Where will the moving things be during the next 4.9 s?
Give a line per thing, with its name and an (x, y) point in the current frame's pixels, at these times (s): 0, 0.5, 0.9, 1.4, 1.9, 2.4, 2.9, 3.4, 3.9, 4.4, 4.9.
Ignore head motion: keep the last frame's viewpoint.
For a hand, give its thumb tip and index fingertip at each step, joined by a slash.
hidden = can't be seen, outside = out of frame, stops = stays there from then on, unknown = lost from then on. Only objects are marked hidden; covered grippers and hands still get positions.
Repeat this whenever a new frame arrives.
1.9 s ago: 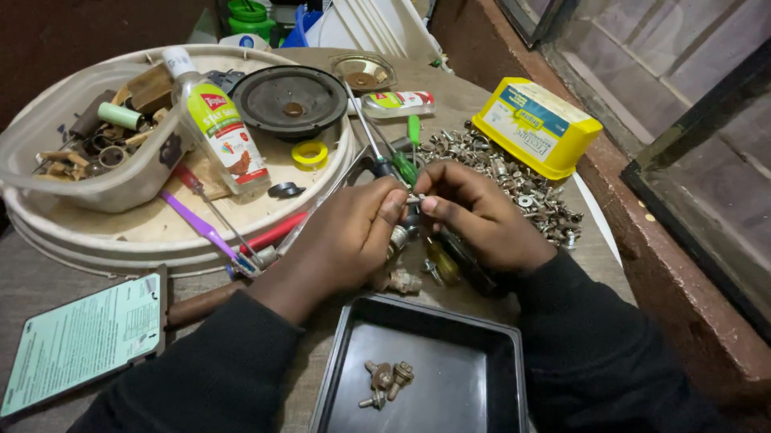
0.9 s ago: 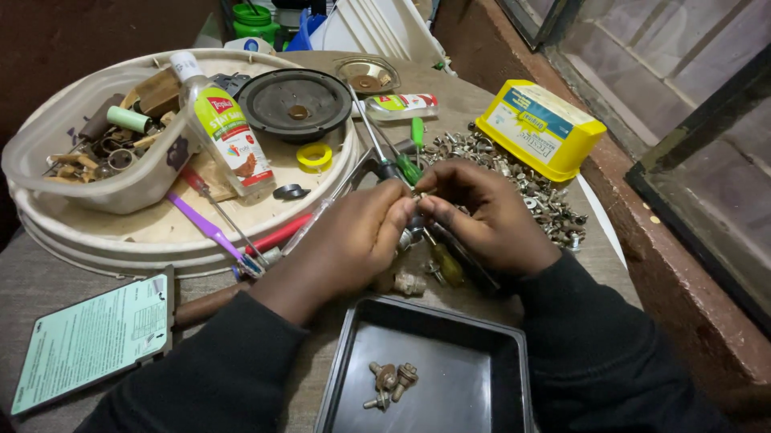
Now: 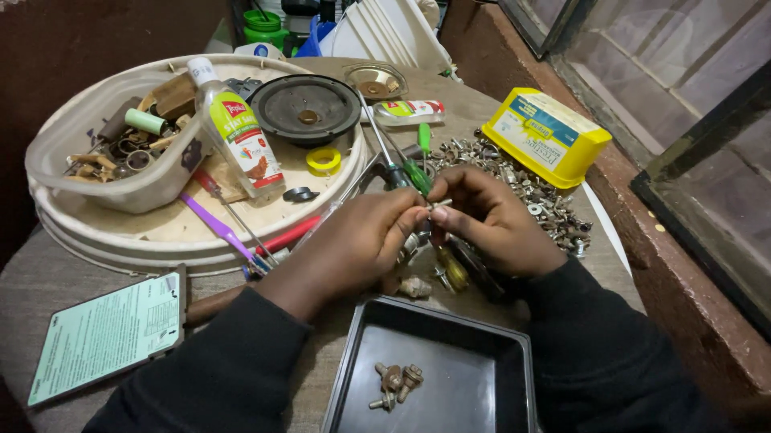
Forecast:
left hand: (423, 210)/(423, 219) (427, 214)/(425, 224) (419, 213)/(422, 227) (418, 210)/(425, 216) (415, 204)/(420, 211) (411, 205)/(411, 211) (413, 211)/(412, 215) (413, 207)/(407, 213) (411, 206)/(416, 205) (415, 209)/(422, 211) (413, 205)/(412, 211)
right hand: (433, 214)/(427, 197) (433, 210)/(425, 204) (446, 200)/(431, 193) (439, 205)/(431, 190) (430, 216)/(429, 184) (432, 216)/(430, 182) (442, 191)/(431, 209) (425, 215)/(423, 195) (431, 217)/(431, 189) (427, 219)/(429, 200) (431, 206)/(428, 214)

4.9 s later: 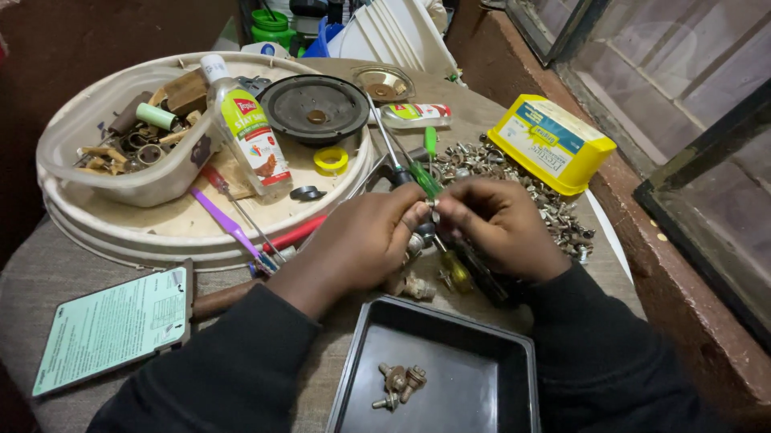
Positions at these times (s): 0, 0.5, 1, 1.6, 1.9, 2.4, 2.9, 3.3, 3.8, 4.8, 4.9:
long silver bolt with nut: (434, 207) (436, 210) (436, 208) (440, 205) (437, 208) (438, 207) (437, 213) (440, 269) (383, 351) stops
left hand: (422, 207)/(420, 213) (426, 213)/(432, 213) (426, 212)/(426, 219) (425, 208)/(425, 216) (428, 216)/(431, 222) (422, 212)/(419, 217) (434, 218)/(425, 228) (410, 213)/(415, 222) (418, 224)/(442, 183) (444, 230)/(442, 217) (448, 237)/(443, 224)
right hand: (440, 208)/(436, 216) (444, 195)/(446, 228) (450, 199)/(443, 216) (452, 206)/(444, 195) (448, 201)/(441, 219) (440, 211)/(435, 197) (444, 197)/(437, 208) (442, 264)/(435, 255) (440, 209)/(436, 200) (446, 207)/(427, 219) (449, 209)/(434, 224)

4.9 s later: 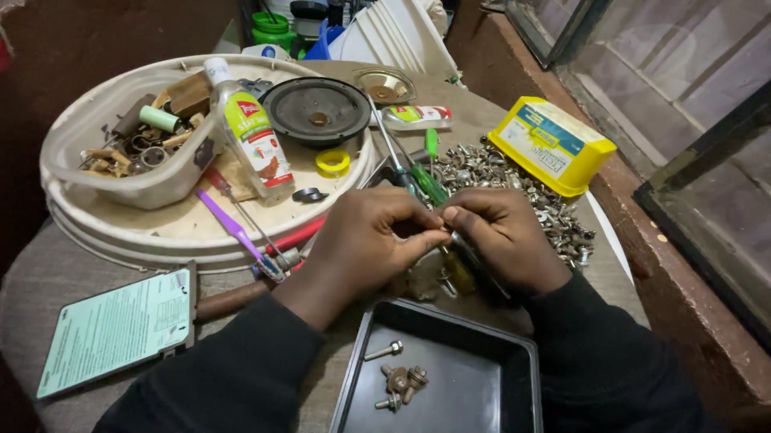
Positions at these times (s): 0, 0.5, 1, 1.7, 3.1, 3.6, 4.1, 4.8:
left hand: (448, 236)/(443, 223) (432, 233)/(435, 224) (428, 210)/(426, 194) (420, 226)/(429, 206) (410, 213)/(440, 197) (407, 216)/(437, 197) (410, 217)/(438, 205) (408, 217)/(436, 207)
right hand: (449, 208)/(434, 223) (477, 179)/(467, 182) (499, 198)/(505, 186) (524, 154)/(520, 143) (489, 182)/(478, 162) (488, 163)/(484, 149) (474, 187)/(459, 170) (477, 191)/(468, 179)

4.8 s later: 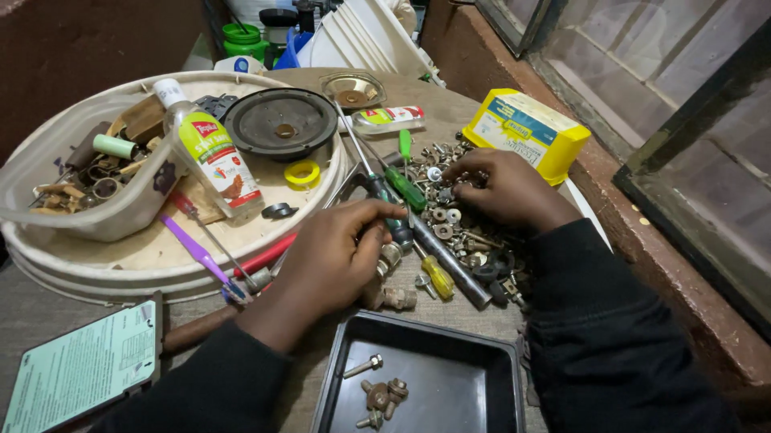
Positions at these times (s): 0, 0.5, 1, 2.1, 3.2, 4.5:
short rusty bolt: hidden hidden hidden hidden (403, 227) (394, 214)
small metal nut: hidden hidden hidden hidden (417, 208) (401, 209)
left hand: (377, 228)/(406, 214) (375, 230)/(405, 216) (379, 229)/(405, 216) (382, 229)/(406, 215) (398, 227)/(408, 198) (396, 220)/(394, 212)
right hand: (455, 191)/(444, 179) (439, 206)/(436, 190) (445, 230)/(436, 221) (446, 238)/(439, 229) (429, 208)/(405, 173) (402, 212)/(403, 205)

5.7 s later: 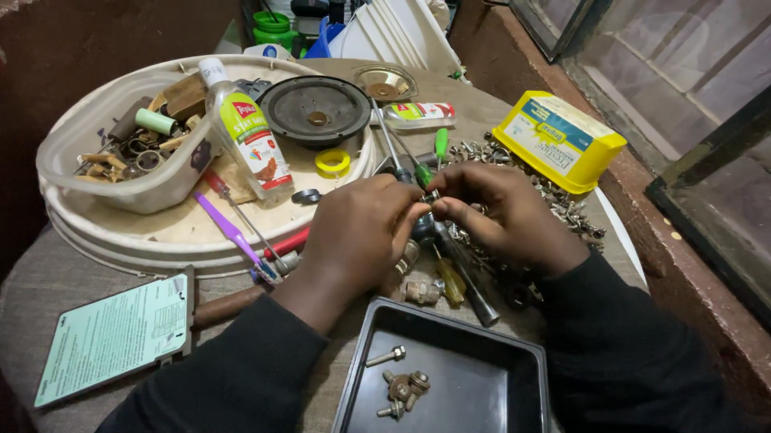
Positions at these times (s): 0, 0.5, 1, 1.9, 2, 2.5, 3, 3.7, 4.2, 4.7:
left hand: (422, 205)/(421, 197) (417, 203)/(419, 191) (420, 201)/(426, 182) (431, 208)/(432, 192) (430, 209)/(430, 196) (430, 204)/(431, 197) (431, 208)/(431, 202) (426, 203)/(427, 198) stops
right hand: (436, 202)/(427, 188) (425, 219)/(434, 199) (435, 200)/(429, 181) (444, 180)/(442, 221) (443, 185)/(439, 224) (468, 182)/(463, 178) (448, 189)/(441, 231) (440, 207)/(440, 188) (437, 208)/(435, 189) (446, 184)/(434, 194)

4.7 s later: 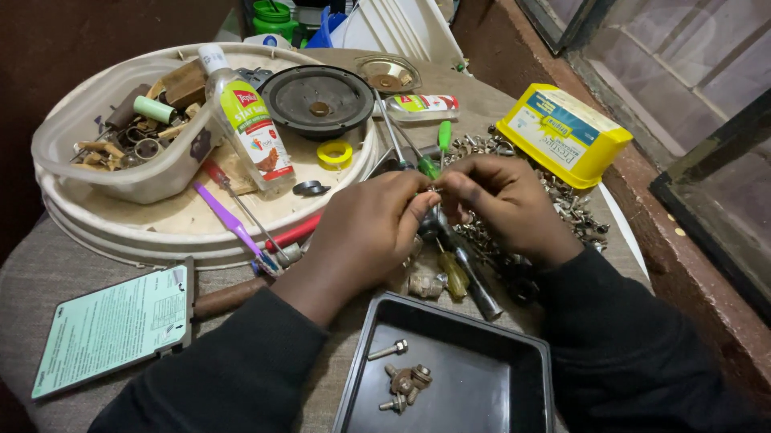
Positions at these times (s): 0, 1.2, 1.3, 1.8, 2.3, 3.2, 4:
short rusty bolt: (430, 188) (418, 175) (419, 177) (434, 183) (432, 187) (393, 189) (392, 180)
small metal nut: (437, 188) (459, 160) (457, 161) (451, 175) (446, 187) hidden hidden
left hand: (432, 194)/(432, 189) (417, 176)/(443, 156) (411, 175)/(442, 153) (438, 194)/(435, 176) (431, 189)/(430, 177) (394, 164)/(402, 166) (392, 159)/(392, 195)
right hand: (452, 177)/(439, 187) (468, 162)/(467, 154) (466, 159)/(462, 156) (459, 182)/(458, 157) (459, 171)/(448, 196) (412, 225)/(406, 215) (410, 210)/(411, 201)

